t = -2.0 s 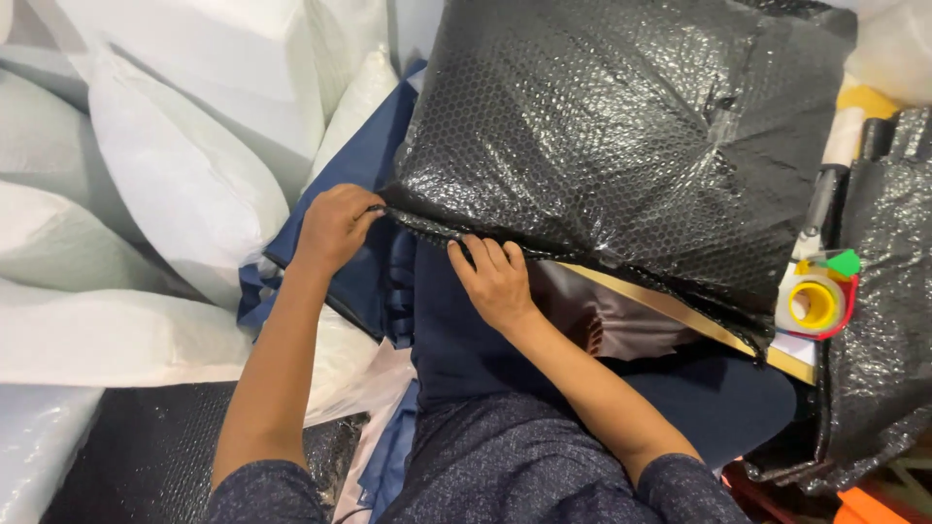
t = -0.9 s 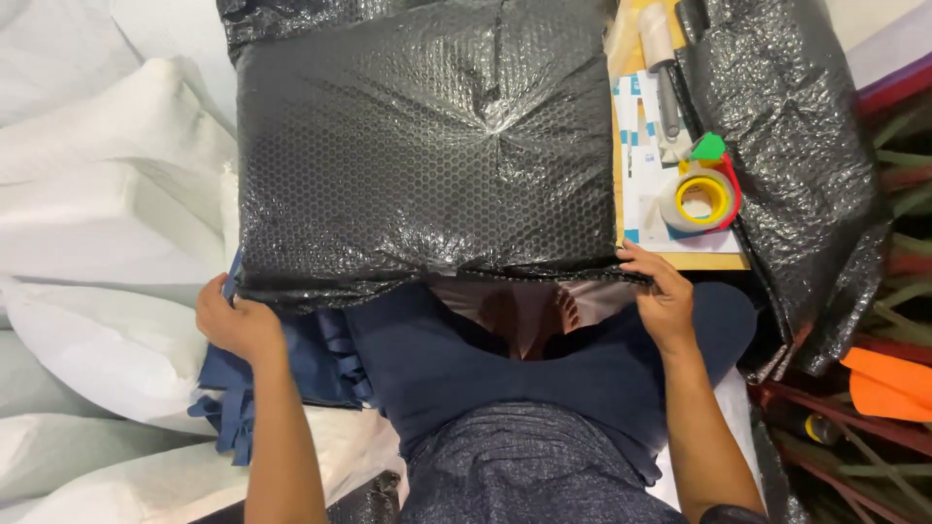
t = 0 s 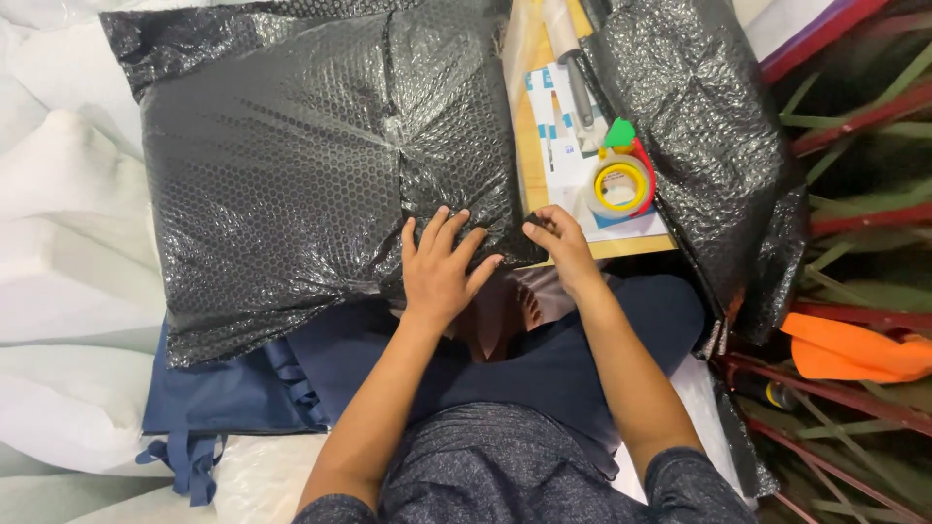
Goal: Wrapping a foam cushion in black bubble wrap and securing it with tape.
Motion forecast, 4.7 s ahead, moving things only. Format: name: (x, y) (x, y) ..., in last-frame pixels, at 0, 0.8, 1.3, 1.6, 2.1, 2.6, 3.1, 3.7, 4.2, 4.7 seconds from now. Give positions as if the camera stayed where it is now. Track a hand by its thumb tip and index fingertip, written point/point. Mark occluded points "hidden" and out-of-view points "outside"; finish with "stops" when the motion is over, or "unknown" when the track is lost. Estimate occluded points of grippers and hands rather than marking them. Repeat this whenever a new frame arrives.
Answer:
cushion wrapped in black bubble wrap: (332, 167) (334, 166) (332, 200) stops
colorful tape dispenser with tape roll: (622, 179) (624, 177) (490, 289) (475, 320) (453, 350) (450, 351) (454, 339) (433, 359) (442, 366) (430, 372)
left hand: (502, 257)/(482, 232) (512, 275)/(502, 241) (490, 313)/(465, 236) (482, 350)/(461, 262) (456, 324)/(468, 286) (450, 314)/(461, 290) (425, 307)/(451, 286) (446, 332)/(465, 301) (444, 340)/(466, 315) (434, 346)/(459, 317)
right hand: (524, 223)/(529, 217) (631, 179)/(659, 155) (561, 264)/(564, 222) (486, 291)/(493, 283) (473, 304)/(487, 305) (464, 300)/(480, 308) (489, 285)/(496, 295) (459, 308)/(472, 315) (461, 313)/(473, 317) (468, 309)/(478, 318)

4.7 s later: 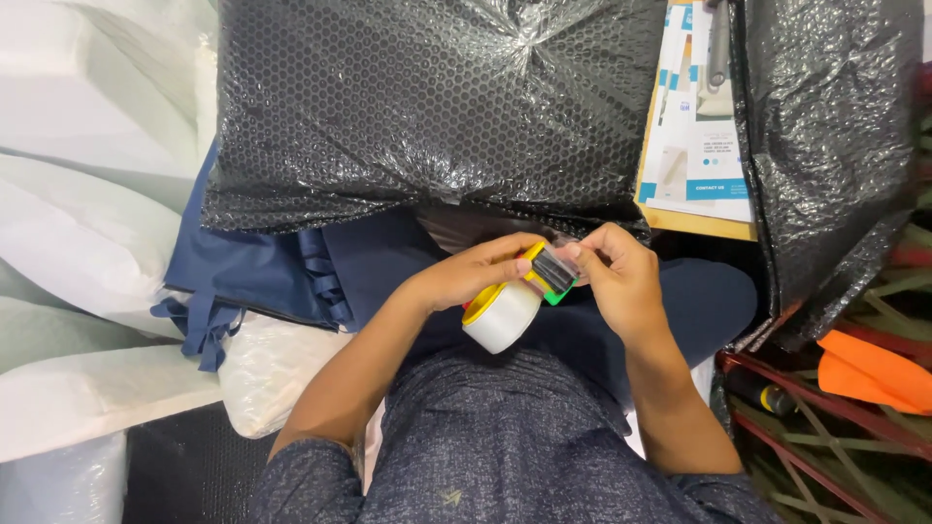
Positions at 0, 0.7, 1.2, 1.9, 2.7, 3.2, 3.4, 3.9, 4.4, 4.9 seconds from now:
colorful tape dispenser with tape roll: (514, 298) (511, 293) (507, 285) (500, 268) (504, 261) (508, 260) (510, 262) (517, 255) (572, 277) (652, 254)
left hand: (539, 273)/(557, 251) (537, 267)/(544, 256) (531, 252)/(548, 232) (523, 247)/(534, 223) (528, 252)/(534, 225) (537, 249)/(541, 223) (537, 251)/(540, 225) (535, 270)/(532, 233) (584, 292)/(595, 246) (624, 208)/(679, 175)
right hand: (566, 245)/(572, 256) (557, 244)/(561, 259) (561, 240)/(561, 252) (562, 251)/(558, 238) (551, 246)/(552, 238) (561, 226)/(558, 240) (556, 227)/(555, 239) (539, 239)/(541, 248) (598, 220)/(601, 232) (657, 258)/(652, 263)

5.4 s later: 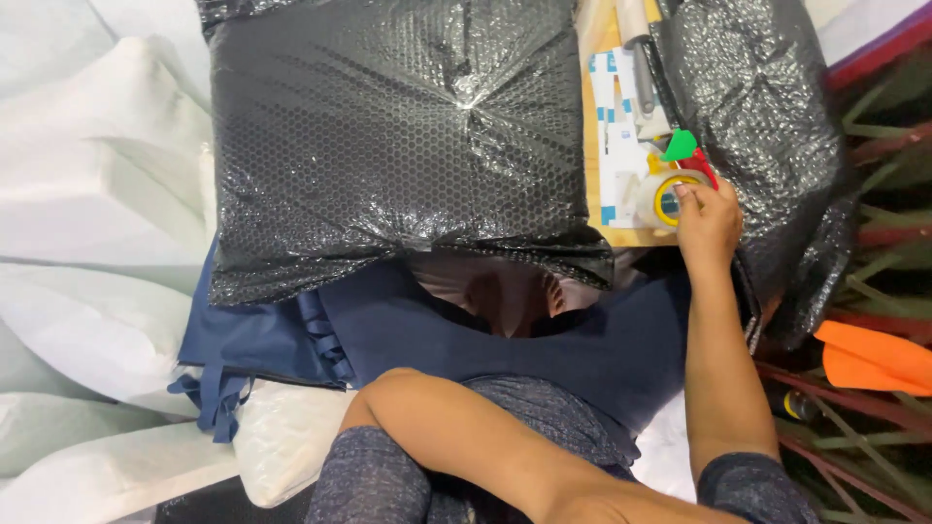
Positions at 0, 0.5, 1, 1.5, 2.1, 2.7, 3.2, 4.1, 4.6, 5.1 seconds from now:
piece of clear tape: hidden hidden hidden (543, 277) (523, 257) (502, 258) (513, 271) (634, 228) hidden hidden
left hand: (588, 393)/(691, 399) (613, 420)/(708, 430) (630, 486)/(738, 505) (560, 271)/(555, 245) (497, 237)/(516, 238) (487, 234)/(495, 241) (513, 253)/(513, 245) (570, 272)/(565, 225) (577, 224)/(558, 214) (579, 198)/(575, 196)
right hand: (680, 188)/(682, 192) (674, 181)/(677, 183) (671, 217)/(659, 206) (556, 239)/(548, 212) (534, 269)/(518, 232) (514, 254)/(511, 248) (520, 262)/(519, 256) (601, 228)/(646, 208) (582, 203)/(622, 171) (583, 203)/(623, 171)

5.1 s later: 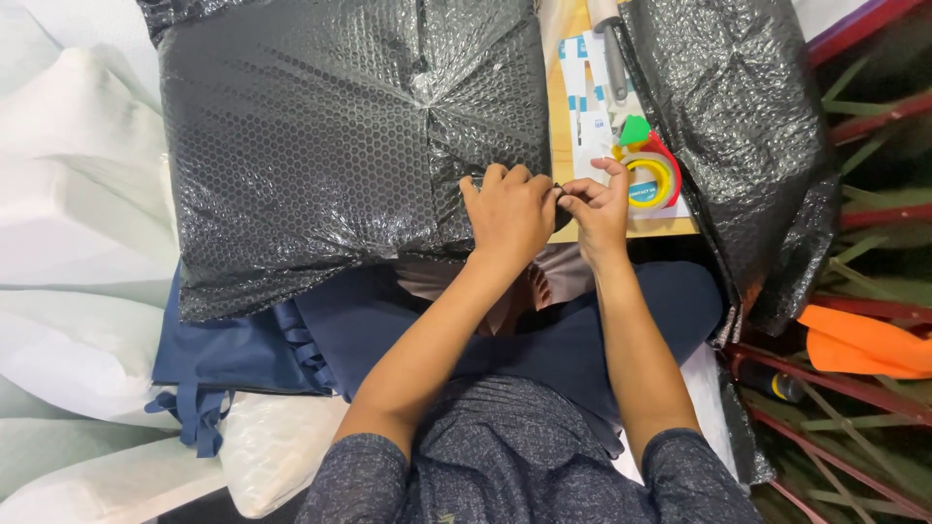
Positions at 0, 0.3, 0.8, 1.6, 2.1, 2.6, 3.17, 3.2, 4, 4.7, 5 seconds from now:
piece of clear tape: hidden hidden hidden (568, 179) (550, 176) (544, 174) (546, 174) (546, 173) (548, 177) (556, 184) hidden
left hand: (548, 192)/(545, 190) (546, 187)/(541, 183) (537, 220)/(543, 198) (531, 211)/(542, 190) (532, 210)/(539, 189) (531, 211)/(540, 189) (530, 219)/(538, 172) stops
right hand: (557, 195)/(597, 160) (563, 192)/(598, 167) (560, 187)/(595, 162) (569, 174)/(573, 167) (549, 175)/(557, 167) (544, 173)/(552, 165) (542, 174)/(556, 163) (543, 174)/(559, 161) (550, 187)/(548, 176) (554, 196)/(569, 180) (552, 203)/(553, 182)

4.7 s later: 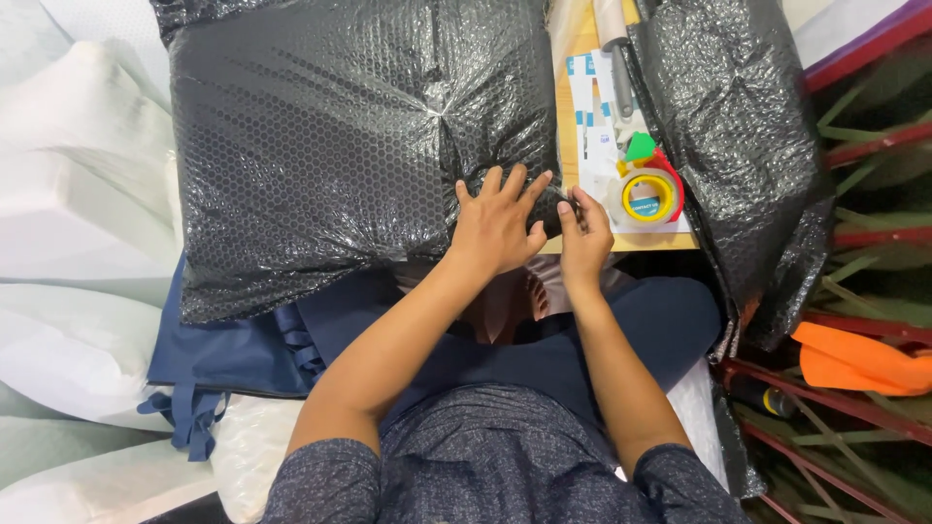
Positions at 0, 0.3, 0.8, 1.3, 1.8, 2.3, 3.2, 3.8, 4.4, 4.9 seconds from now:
cushion wrapped in black bubble wrap: (364, 141) (364, 140) (362, 142) (364, 152) (375, 154) (373, 152) (356, 150) (372, 138) (374, 135) (378, 126)
left hand: (536, 230)/(544, 176) (537, 231)/(544, 176) (537, 230)/(545, 176) (523, 225)/(527, 186) (178, 340)/(177, 299) (235, 312)/(218, 306) (221, 312)/(226, 301) (241, 295)/(230, 286) (242, 311)/(247, 310) (239, 291)/(236, 287)
right hand: (560, 204)/(575, 189) (559, 210)/(560, 190) (560, 216)/(576, 182) (514, 246)/(545, 192) (544, 208)/(556, 180) (467, 242)/(433, 229) (332, 281)/(320, 282) (321, 279)/(327, 275) (317, 279)/(329, 275) (311, 284)/(312, 278)

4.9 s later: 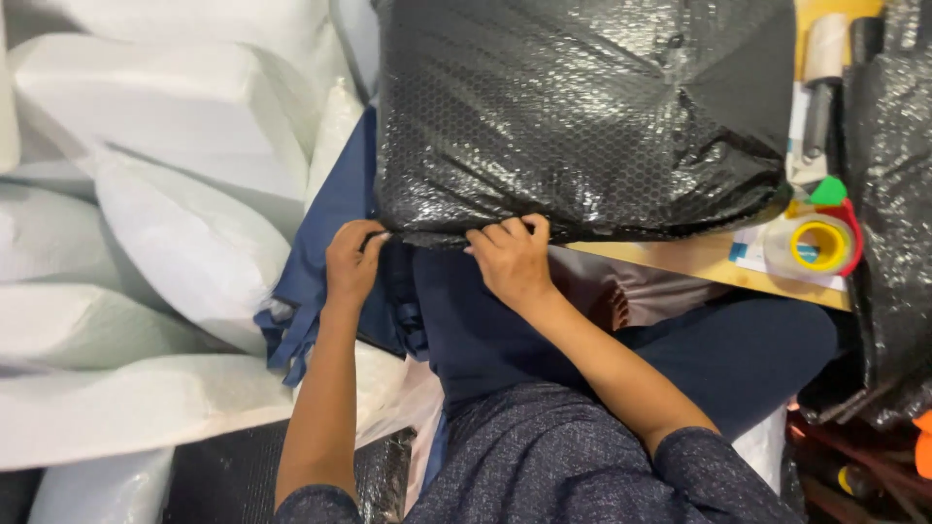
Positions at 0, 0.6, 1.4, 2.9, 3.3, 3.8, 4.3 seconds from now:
cushion wrapped in black bubble wrap: (582, 105) (557, 117) (597, 159) stops
colorful tape dispenser with tape roll: (817, 237) (818, 233) (674, 289) (569, 327) (560, 331) (562, 319) (548, 313)
left hand: (383, 232)/(383, 227) (403, 244)/(399, 238) (684, 294)/(680, 261) (586, 300)/(581, 281) (581, 304)/(577, 284) (581, 292)/(582, 283) (566, 274)/(574, 261)
right hand: (468, 244)/(471, 239) (814, 245)/(868, 218) (672, 297)/(695, 275) (596, 290)/(605, 291) (592, 293)/(598, 294) (595, 278)/(599, 284) (589, 270)/(590, 278)

